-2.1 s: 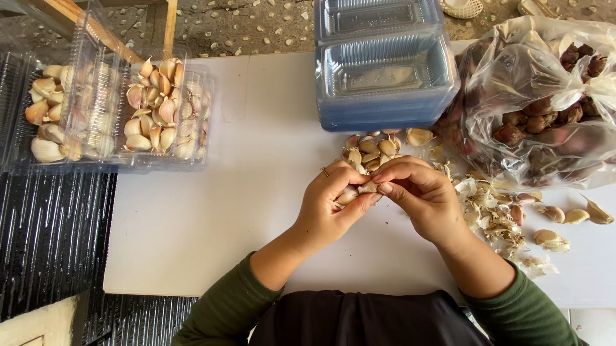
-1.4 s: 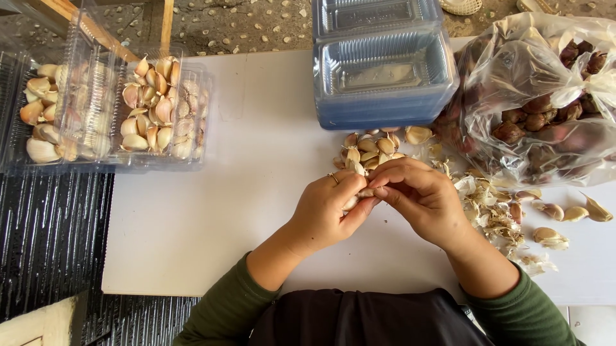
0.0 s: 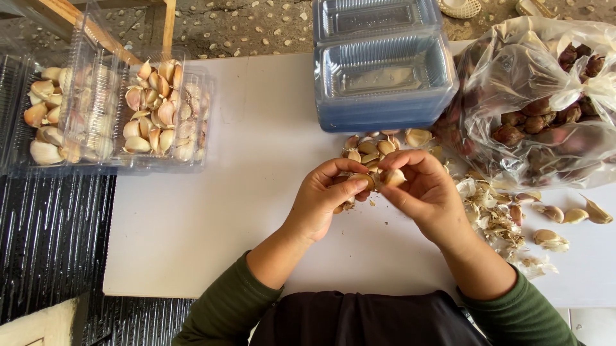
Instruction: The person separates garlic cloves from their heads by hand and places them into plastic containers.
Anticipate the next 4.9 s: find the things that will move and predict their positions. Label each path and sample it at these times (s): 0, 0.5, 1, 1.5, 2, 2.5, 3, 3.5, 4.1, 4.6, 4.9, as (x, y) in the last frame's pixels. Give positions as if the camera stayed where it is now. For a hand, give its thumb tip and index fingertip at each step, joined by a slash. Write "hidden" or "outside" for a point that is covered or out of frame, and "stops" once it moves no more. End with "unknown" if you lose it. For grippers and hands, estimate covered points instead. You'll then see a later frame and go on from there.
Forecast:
partial garlic head: (354, 187) (356, 185) (340, 168) (364, 184) (353, 180) (368, 186) (361, 198) stops
garlic clove: (393, 178) (409, 182) (429, 167) (410, 176) hidden hidden hidden hidden hidden hidden hidden
papery garlic skin piece: hidden hidden hidden hidden hidden hidden hidden hidden hidden (389, 184) (420, 186)
left hand: (363, 184)/(363, 172) (367, 191)/(367, 172) (359, 164)/(346, 159) (385, 193)/(379, 177) (358, 184)/(364, 168) (377, 194)/(368, 179) (369, 184)/(374, 177) (378, 207)/(376, 194) (368, 194)/(373, 178) (376, 201)/(379, 165) (381, 206)/(383, 161)
right hand: (381, 193)/(393, 168) (383, 188)/(394, 177) (396, 168)/(413, 157) (386, 177)/(400, 172) (426, 158)/(425, 151) (441, 197)/(433, 192) (379, 194)/(383, 181) (383, 200)/(385, 195) (390, 201)/(394, 193) (402, 193)/(413, 187) (414, 179)/(426, 177)

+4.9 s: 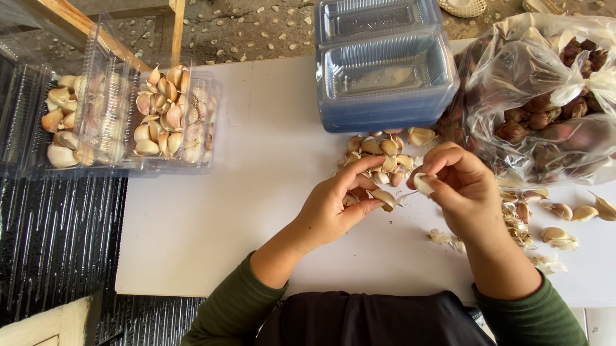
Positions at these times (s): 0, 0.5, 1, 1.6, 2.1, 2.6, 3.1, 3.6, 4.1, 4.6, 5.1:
partial garlic head: (368, 198) (367, 187) (341, 169) (354, 176) (368, 162) (373, 179) (383, 172) (383, 170) (375, 173) (374, 172) (368, 174)
left hand: (384, 204)/(384, 160) (374, 191)/(376, 164) (347, 172)/(348, 160) (364, 181)/(365, 166) (370, 162)/(373, 156) (376, 193)/(367, 144) (390, 184)/(388, 154) (392, 184)/(389, 154) (385, 181)/(381, 168) (358, 161)/(381, 167) (385, 184)/(381, 171)
right hand: (417, 177)/(428, 175) (390, 191)/(398, 185) (419, 230)/(415, 204) (445, 182)/(421, 157) (439, 180)/(431, 172) (374, 189)/(376, 169) (397, 171)/(402, 158) (395, 171)/(400, 158) (381, 179)/(380, 172) (396, 177)/(399, 164) (406, 172)/(405, 155)

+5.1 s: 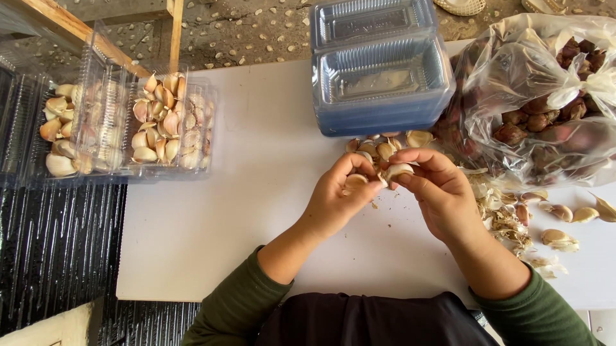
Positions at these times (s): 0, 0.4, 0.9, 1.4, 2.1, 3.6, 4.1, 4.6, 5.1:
partial garlic head: (364, 180) (363, 182) (368, 182) (362, 178) (370, 183) (369, 187) (367, 181) (353, 172) (354, 169)
left hand: (380, 190)/(377, 176) (380, 187)/(375, 170) (378, 181)/(382, 168) (376, 183)/(369, 169) (377, 179)/(383, 166) (385, 191)/(385, 179) (381, 187)/(382, 171) (367, 175)/(363, 162) (367, 174)/(363, 166)
right hand: (402, 177)/(400, 160) (389, 179)/(389, 172) (393, 173)/(393, 170) (390, 180)/(397, 160) (400, 173)/(395, 157) (390, 185)/(393, 179) (404, 173)/(399, 166) (434, 189)/(430, 186) (422, 180)/(423, 171)

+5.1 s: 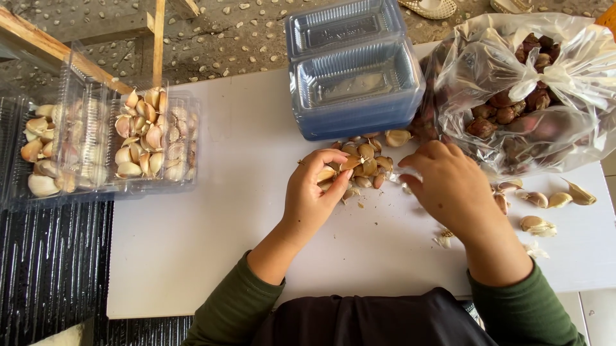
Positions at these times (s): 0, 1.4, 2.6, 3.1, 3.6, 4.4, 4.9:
partial garlic head: (337, 169) (345, 173) (360, 184) (357, 177) (358, 189) (352, 183) (347, 176)
left hand: (350, 172)/(346, 165) (353, 177)/(352, 158) (360, 188)/(359, 173) (353, 180)/(355, 165) (357, 181)/(363, 177) (339, 177)/(361, 178) (360, 180)/(357, 173)
right hand: (405, 176)/(405, 167) (374, 160)/(370, 151) (364, 191)/(371, 176) (358, 187)/(361, 169) (362, 187)/(357, 172) (392, 158)/(383, 154) (371, 174)/(363, 162)

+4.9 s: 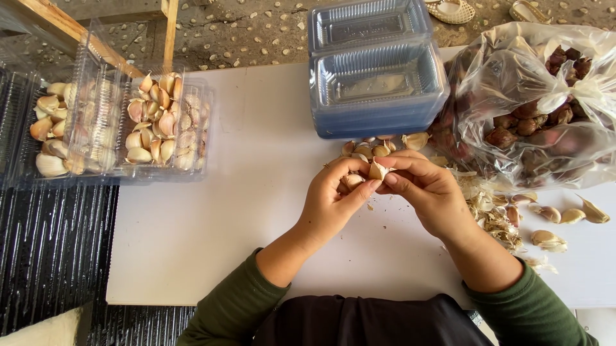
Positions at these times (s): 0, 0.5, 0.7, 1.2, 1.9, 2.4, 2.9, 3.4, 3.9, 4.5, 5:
partial garlic head: (362, 178) (350, 171) (347, 168) (360, 178) (363, 180) (364, 171) (371, 182) (387, 191) (366, 178) stops
left hand: (375, 183)/(372, 175) (365, 169)/(365, 155) (362, 170)/(355, 166) (374, 182)/(373, 173) (376, 182)/(377, 172) (371, 180)/(368, 156) (375, 184)/(369, 179) (387, 198)/(379, 190) (364, 185)/(363, 173) (372, 181)/(368, 166) (373, 181)/(372, 170)
right hand: (387, 177)/(380, 164) (397, 169)/(400, 161) (426, 169)/(427, 166) (384, 190)/(379, 172) (379, 188)/(380, 170) (409, 150)/(408, 143) (381, 182)/(376, 168) (407, 175)/(391, 176) (373, 188)/(377, 166) (377, 183)/(379, 162) (379, 181)/(381, 173)

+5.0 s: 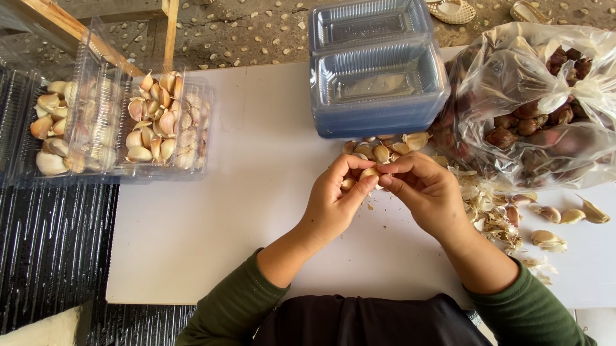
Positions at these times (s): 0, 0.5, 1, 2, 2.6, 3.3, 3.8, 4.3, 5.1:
partial garlic head: (362, 178) (370, 177) (365, 173) (353, 180) (366, 169) (369, 175) (372, 180) (377, 180) (372, 167)
left hand: (374, 180)/(373, 169) (362, 165)/(375, 163) (368, 170)/(373, 167) (357, 189)/(355, 177) (371, 173)/(365, 156) (375, 178)/(375, 166) (367, 173)/(374, 165) (367, 169)/(385, 164) (364, 166)/(370, 147)
right hand: (380, 179)/(382, 172) (391, 175)/(388, 164) (394, 180)/(402, 164) (406, 166)/(411, 153) (382, 188)/(386, 169) (383, 183)/(386, 173) (382, 185)/(385, 179) (393, 179)/(395, 170) (425, 175)/(429, 179)

